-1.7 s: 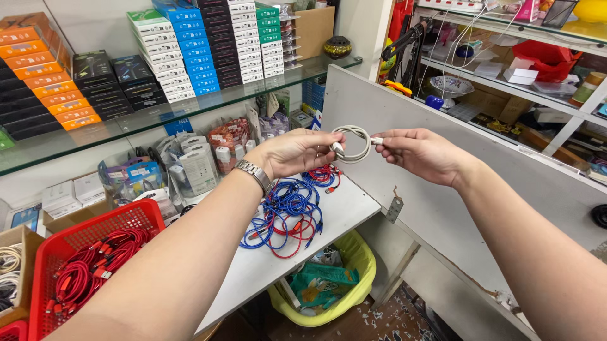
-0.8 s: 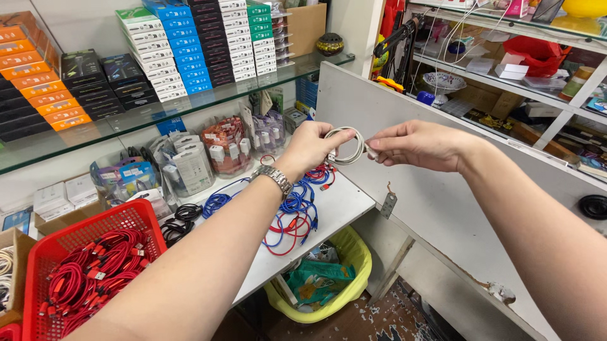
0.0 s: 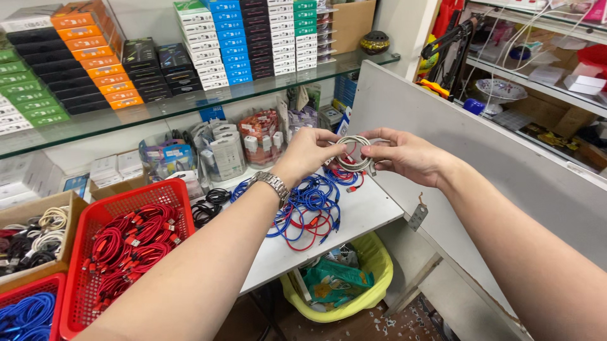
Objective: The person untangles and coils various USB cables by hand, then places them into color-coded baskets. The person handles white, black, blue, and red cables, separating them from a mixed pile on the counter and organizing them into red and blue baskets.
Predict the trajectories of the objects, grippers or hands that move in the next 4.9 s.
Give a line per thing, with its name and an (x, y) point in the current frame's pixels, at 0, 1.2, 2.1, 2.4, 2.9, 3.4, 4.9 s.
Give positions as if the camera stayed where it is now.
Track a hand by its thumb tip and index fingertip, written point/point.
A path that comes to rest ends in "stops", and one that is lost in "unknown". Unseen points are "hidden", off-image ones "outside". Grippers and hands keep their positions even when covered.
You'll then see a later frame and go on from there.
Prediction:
white coiled USB cable: (354, 153) (278, 176) (279, 142) (283, 139) (291, 157) (292, 157) (301, 147)
left hand: (346, 148)/(345, 143) (264, 161)/(271, 168) (267, 126)/(259, 133) (277, 134)/(276, 129) (285, 145)/(290, 145) (277, 137)/(280, 139) (292, 139)/(291, 137)
right hand: (365, 149)/(358, 141) (299, 173)/(280, 163) (293, 146)/(289, 147) (298, 138)/(294, 141) (289, 151)/(278, 136) (288, 147)/(283, 132) (311, 139)/(305, 142)

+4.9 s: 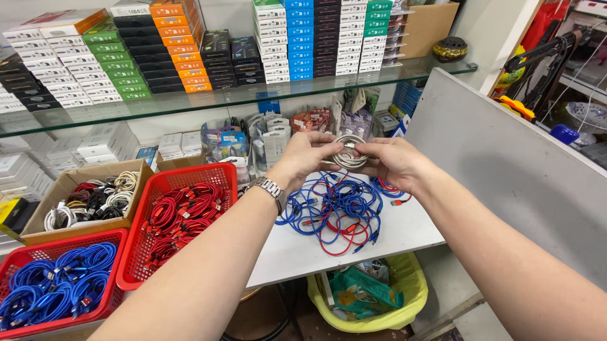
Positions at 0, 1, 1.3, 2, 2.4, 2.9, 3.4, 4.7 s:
white coiled USB cable: (349, 152) (352, 146) (351, 143) (350, 144) (336, 152) (321, 171) (313, 181) (96, 186)
left hand: (342, 143)/(341, 140) (345, 148)/(341, 150) (337, 139)/(342, 142) (342, 146)/(338, 148) (322, 152)/(327, 155) (312, 169)/(313, 173) (305, 174)/(304, 171) (91, 185)/(91, 176)
right hand: (361, 144)/(354, 147) (353, 141)/(349, 143) (359, 134)/(351, 137) (369, 143)/(364, 142) (355, 156)/(348, 153) (339, 173)/(334, 171) (322, 174)/(311, 157) (106, 182)/(110, 176)

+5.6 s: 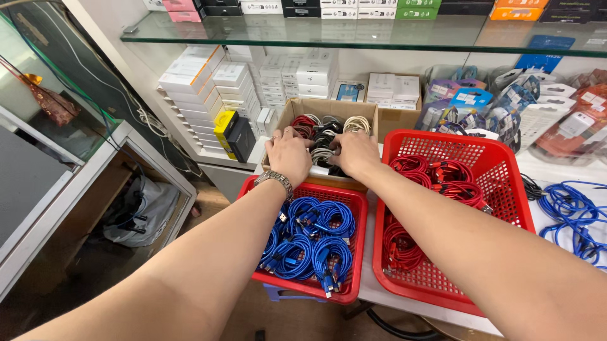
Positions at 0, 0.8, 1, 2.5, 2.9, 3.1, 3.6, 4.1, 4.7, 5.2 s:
black coiled USB cable: hidden hidden hidden (524, 193) (544, 190) (595, 176) outside outside outside (413, 154)
left hand: (306, 154)/(313, 145) (477, 149)/(479, 145) (545, 164)/(542, 162) (498, 205)/(497, 214) (514, 186)/(514, 192) (556, 173)/(549, 174) outside outside outside/(592, 190) (382, 150)/(383, 137)
right hand: (331, 162)/(333, 150) (484, 154)/(485, 149) (551, 175)/(540, 170) (523, 212)/(517, 192) (535, 206)/(544, 196) (576, 196)/(585, 186) outside outside outside (424, 152)/(419, 143)

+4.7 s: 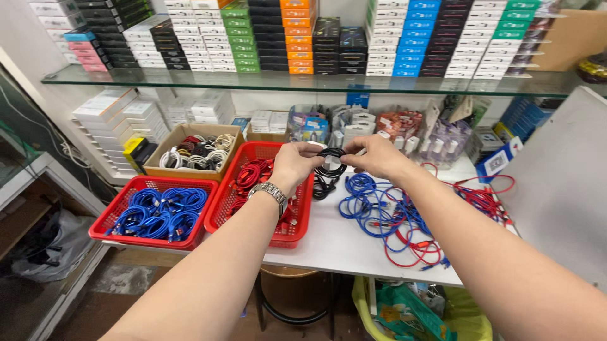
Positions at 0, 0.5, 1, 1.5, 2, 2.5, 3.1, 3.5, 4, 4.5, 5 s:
black coiled USB cable: (331, 162) (233, 138) (201, 157) (213, 160) (206, 168) stops
black multi-head USB cable: (322, 187) hidden hidden hidden hidden hidden (362, 192) (386, 158) (436, 170) (449, 191) (471, 241)
left hand: (323, 160)/(321, 149) (229, 143)/(231, 134) (196, 167)/(199, 161) (210, 154)/(212, 154) (273, 135)/(275, 133) (343, 186)/(341, 185) (352, 204)/(349, 187) (379, 150)/(387, 151) (421, 171)/(418, 147) (395, 185)/(398, 191) (468, 193)/(468, 181)
right hand: (345, 162)/(345, 157) (251, 140)/(251, 136) (216, 160)/(217, 152) (219, 168)/(224, 158) (277, 135)/(284, 134) (356, 178)/(357, 179) (371, 197)/(368, 200) (393, 166)/(398, 150) (429, 180)/(433, 174) (510, 182)/(502, 179) (515, 201)/(495, 190)

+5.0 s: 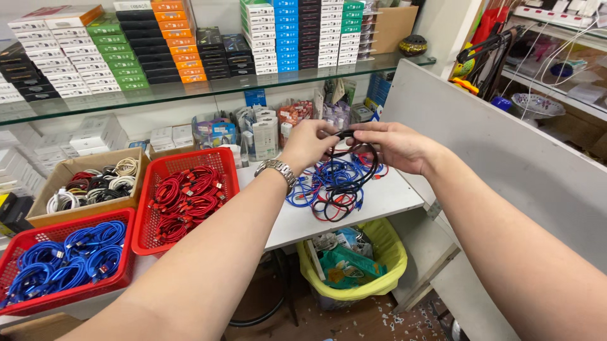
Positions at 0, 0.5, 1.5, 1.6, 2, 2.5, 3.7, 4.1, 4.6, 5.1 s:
black multi-head USB cable: (346, 169) (324, 143) (360, 127) (362, 127) (350, 159) (351, 158) (336, 168) (343, 145) (336, 152) (344, 151)
left hand: (338, 140)/(337, 133) (308, 131)/(306, 128) (317, 145)/(321, 155) (314, 148)/(320, 154) (331, 124)/(337, 124) (339, 135)/(336, 131) (322, 132)/(319, 135) (323, 138)/(327, 144) (304, 122)/(311, 125) (285, 135)/(292, 141)
right hand: (361, 133)/(351, 131) (401, 133)/(394, 136) (444, 93)/(433, 97) (441, 96)/(434, 102) (347, 142)/(342, 144) (344, 152)/(343, 135) (326, 160)/(327, 155) (368, 135)/(367, 129) (354, 140)/(350, 140) (375, 140)/(376, 144)

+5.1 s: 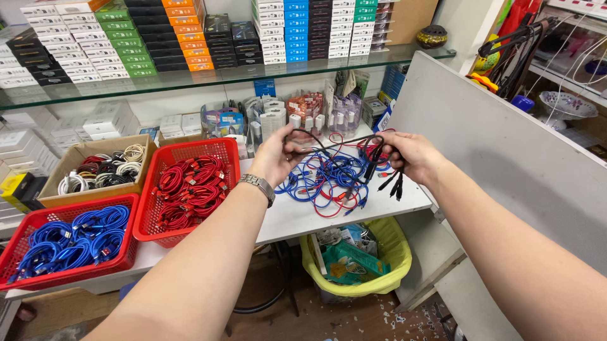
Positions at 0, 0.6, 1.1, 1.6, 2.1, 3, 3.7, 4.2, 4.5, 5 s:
black multi-head USB cable: (346, 147) (385, 159) (388, 176) (414, 158) (406, 152) (384, 162) (401, 174) (396, 172) (363, 172) (398, 139)
left hand: (286, 128)/(293, 135) (278, 186)/(279, 190) (355, 143)/(360, 150) (309, 203)/(310, 208) (375, 185)/(376, 170) (350, 143)/(354, 154) (382, 159)/(391, 183) (377, 125)/(387, 149) (371, 125)/(383, 135) (373, 150)/(378, 167)
right hand: (380, 137)/(380, 141) (395, 134)/(386, 138) (377, 140)/(380, 152) (463, 122)/(462, 106) (441, 106)/(431, 98) (407, 168)/(401, 178) (405, 141)/(392, 140) (388, 153)/(377, 149) (396, 180)/(383, 179) (426, 130)/(420, 135)

